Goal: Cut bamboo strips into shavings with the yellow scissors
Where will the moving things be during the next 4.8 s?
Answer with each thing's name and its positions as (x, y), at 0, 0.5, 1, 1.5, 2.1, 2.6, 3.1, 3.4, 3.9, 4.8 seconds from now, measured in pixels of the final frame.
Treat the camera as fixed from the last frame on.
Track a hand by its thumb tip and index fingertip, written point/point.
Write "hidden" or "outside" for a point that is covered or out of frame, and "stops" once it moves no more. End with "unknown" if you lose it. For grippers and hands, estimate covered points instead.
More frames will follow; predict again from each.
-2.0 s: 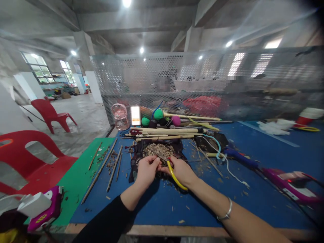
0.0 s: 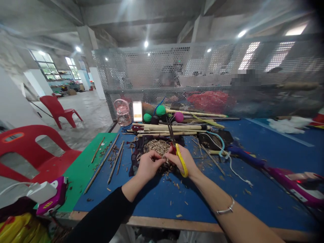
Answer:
yellow-handled scissors: (176, 147) (176, 150) (167, 162) (166, 164) (166, 163) (164, 161) (207, 184) (205, 186) (199, 193) (198, 194)
short bamboo piece: (165, 159) (165, 158) (155, 153) (155, 153) (157, 153) (155, 152) hidden hidden hidden hidden
left hand: (165, 160)/(161, 161) (165, 158)/(166, 164) (154, 150)/(156, 157) (154, 149)/(156, 157) (154, 151)/(158, 158) (151, 148)/(156, 153) (154, 152)/(153, 152) (143, 149)/(143, 145) (120, 162)/(119, 165) (132, 148)/(133, 145)
right hand: (166, 155)/(170, 154) (166, 155)/(170, 154) (157, 170)/(161, 156) (155, 167)/(163, 165) (155, 169)/(163, 161) (156, 169)/(163, 161) (199, 183)/(194, 177) (192, 188)/(192, 182) (186, 192)/(188, 184) (185, 198)/(187, 183)

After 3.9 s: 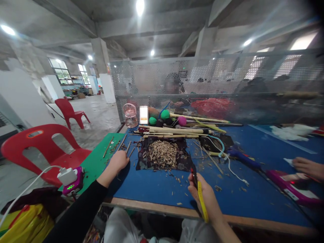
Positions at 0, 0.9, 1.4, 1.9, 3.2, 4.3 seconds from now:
long dark bamboo stick: (118, 148) (118, 148) (118, 148) (111, 157) (120, 154) (120, 154)
medium dark bamboo stick: (126, 153) (126, 161) stops
left hand: (128, 158)/(127, 161) (138, 147)/(139, 144) (150, 141)/(151, 136) (115, 154)/(114, 155) (127, 155)/(133, 150) (131, 150)/(133, 153)
right hand: (186, 184)/(189, 179) (186, 190)/(188, 179) (187, 193)/(188, 180) stops

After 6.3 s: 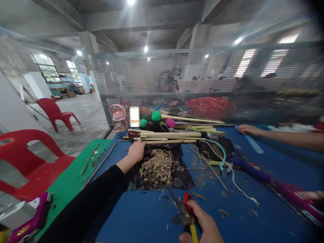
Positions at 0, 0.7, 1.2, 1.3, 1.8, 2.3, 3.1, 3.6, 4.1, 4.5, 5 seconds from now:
yellow-handled scissors: hidden (211, 172) (261, 200) (256, 200) (249, 201) (196, 168) (174, 168) (170, 172) (169, 173) (170, 170) (169, 174)
thin bamboo sliver: (199, 157) (200, 160) (200, 162) (200, 162) (205, 171) (151, 151) (152, 171) (156, 182) (157, 182) (155, 179) (154, 180)
pale bamboo stick: (214, 172) (224, 181) (233, 190) (232, 190) (228, 185) (189, 159) (188, 165) (187, 170) stops
left hand: (143, 148)/(147, 145) (167, 164)/(171, 162) (193, 157)/(193, 159) (194, 155)/(193, 157) (199, 173)/(197, 174) (155, 152)/(156, 156) (155, 160)/(156, 165) (160, 168)/(159, 175) (160, 167)/(159, 176) (158, 165)/(158, 171) (158, 167)/(158, 172)

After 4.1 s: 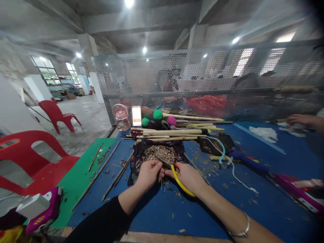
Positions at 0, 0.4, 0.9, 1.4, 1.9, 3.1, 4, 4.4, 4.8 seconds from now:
thin bamboo sliver: (161, 175) (160, 173) (159, 173) (159, 170) (159, 168) (154, 162) (158, 168) (157, 163) (155, 163)
left hand: (164, 161)/(163, 170) (162, 160)/(162, 166) (162, 162)/(162, 167) (161, 161)/(159, 168) (159, 160)/(160, 166) (157, 157)/(159, 159) (158, 163)/(158, 172) (156, 161)/(158, 166) (155, 162)/(156, 168)

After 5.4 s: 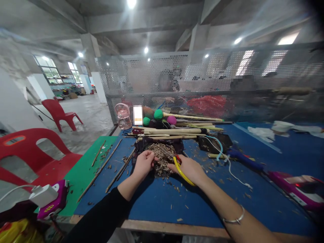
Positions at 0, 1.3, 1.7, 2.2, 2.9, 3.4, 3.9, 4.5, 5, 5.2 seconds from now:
yellow-handled scissors: (175, 160) (175, 158) (177, 157) (177, 155) (171, 166) (172, 165) (170, 165) (175, 164) (203, 162) (205, 153)
left hand: (156, 153)/(156, 156) (167, 168)/(171, 172) (166, 166)/(169, 174) (163, 160)/(163, 165) (161, 157)/(160, 162) (160, 157)/(159, 162) (159, 157)/(159, 160) (156, 159)/(156, 161) (154, 154)/(155, 152) (156, 155)/(157, 152)
right hand: (169, 165)/(178, 164) (164, 164)/(169, 166) (170, 163)/(172, 163) (168, 161)/(172, 160) (163, 170)/(171, 167) (166, 168)/(175, 172) (164, 170)/(171, 166) (170, 168)/(179, 172) (204, 169)/(204, 168) (193, 163)/(199, 163)

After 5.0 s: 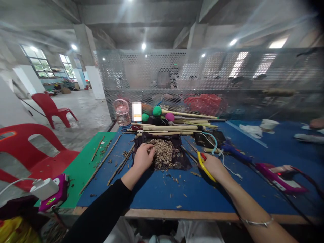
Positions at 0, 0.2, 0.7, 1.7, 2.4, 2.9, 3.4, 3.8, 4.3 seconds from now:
yellow-handled scissors: (199, 156) (202, 148) (175, 143) (197, 147) (180, 144) (174, 149) (169, 156) stops
thin dark bamboo strip: (125, 163) (125, 163) (125, 163) (127, 156) (127, 153) (157, 150) (167, 164) stops
pale bamboo stick: (191, 155) (187, 151) (187, 150) (188, 148) hidden hidden (193, 155) stops
left hand: (154, 149)/(155, 147) (157, 150)/(157, 146) (156, 143)/(154, 148) (120, 161)/(119, 162) (123, 160)/(125, 160) (161, 143)/(161, 145) (166, 154)/(161, 155) stops
right hand: (200, 163)/(200, 162) (191, 157)/(196, 157) (167, 156)/(173, 154) (194, 154)/(196, 154) (177, 148)/(183, 151) (168, 153)/(174, 153) (165, 163)/(170, 156) (163, 162)/(170, 161) (163, 160)/(170, 166)

